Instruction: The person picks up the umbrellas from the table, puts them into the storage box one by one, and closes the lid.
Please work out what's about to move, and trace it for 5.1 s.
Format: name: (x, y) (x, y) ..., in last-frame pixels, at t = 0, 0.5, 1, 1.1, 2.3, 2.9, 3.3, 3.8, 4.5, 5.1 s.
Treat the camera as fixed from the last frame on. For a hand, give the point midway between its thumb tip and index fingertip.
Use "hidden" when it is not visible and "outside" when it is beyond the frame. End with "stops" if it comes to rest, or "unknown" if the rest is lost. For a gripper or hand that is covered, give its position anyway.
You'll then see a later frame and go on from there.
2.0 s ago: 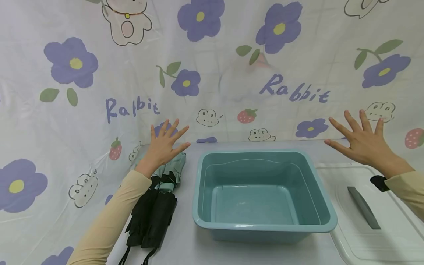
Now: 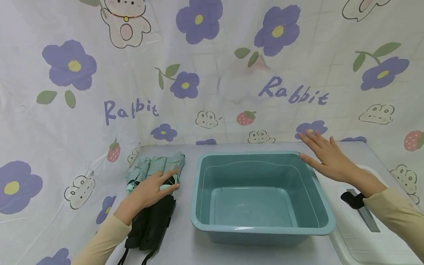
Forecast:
black folded umbrella in sleeve: (158, 222) (158, 222) (158, 222) (158, 222) (159, 224) (164, 219) (166, 213) (168, 208) (173, 197) (177, 188)
left hand: (185, 174) (184, 188) (181, 197) (181, 199) (179, 202) (181, 197) (182, 190) (183, 185) (186, 175) (190, 165)

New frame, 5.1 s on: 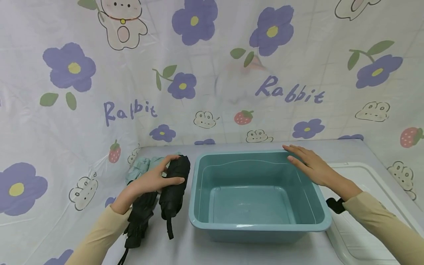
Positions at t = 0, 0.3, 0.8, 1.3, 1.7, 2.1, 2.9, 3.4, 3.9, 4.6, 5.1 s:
black folded umbrella in sleeve: (174, 185) (179, 182) (190, 176) (203, 174) (213, 175) (221, 177) (239, 181) (249, 184) (261, 183) (275, 191) (281, 194)
left hand: (188, 164) (191, 161) (200, 155) (214, 153) (223, 154) (231, 156) (246, 160) (254, 162) (264, 162) (275, 170) (280, 175)

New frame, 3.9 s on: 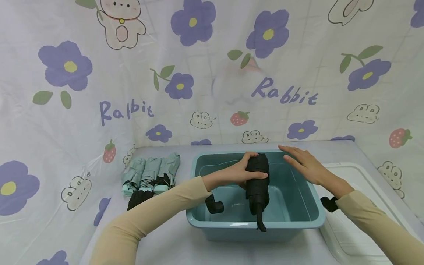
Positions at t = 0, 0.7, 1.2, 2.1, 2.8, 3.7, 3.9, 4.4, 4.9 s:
black folded umbrella in sleeve: (258, 182) (272, 190) (277, 193) (280, 200) stops
left hand: (260, 161) (271, 169) (276, 175) (278, 185) (277, 184) (267, 171) (266, 169) (258, 157) (239, 153)

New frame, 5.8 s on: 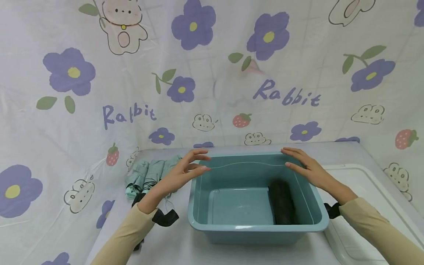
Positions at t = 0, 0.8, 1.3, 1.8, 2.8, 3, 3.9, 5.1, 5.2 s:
black folded umbrella with loose folds: (140, 222) (140, 222) (140, 222) (140, 222) (140, 222) (140, 222) (141, 223) (149, 215) (149, 214)
left hand: (210, 157) (188, 166) (180, 175) (173, 188) (157, 203) (156, 205) (157, 206) (161, 197) (161, 195)

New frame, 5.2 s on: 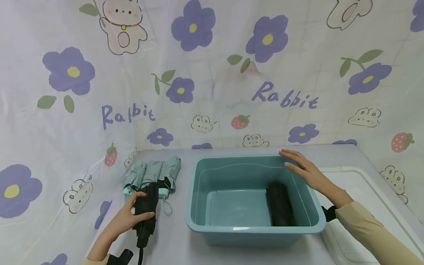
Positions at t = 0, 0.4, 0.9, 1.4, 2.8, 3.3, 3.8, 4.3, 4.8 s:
black folded umbrella with loose folds: (146, 212) (150, 206) (157, 198) (167, 188) (199, 177) (205, 176) (214, 178) (223, 180) (231, 182)
left hand: (159, 196) (160, 191) (165, 184) (174, 175) (203, 163) (208, 163) (218, 165) (227, 166) (235, 167)

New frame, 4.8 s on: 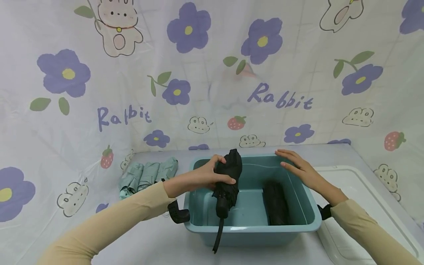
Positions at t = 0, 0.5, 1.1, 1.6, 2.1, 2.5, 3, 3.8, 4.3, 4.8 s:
black folded umbrella with loose folds: (228, 183) (239, 181) (249, 192) (256, 198) (258, 202) stops
left hand: (231, 168) (241, 168) (252, 178) (259, 184) (261, 191) (262, 193) (260, 191) (259, 184) (255, 180) (246, 174)

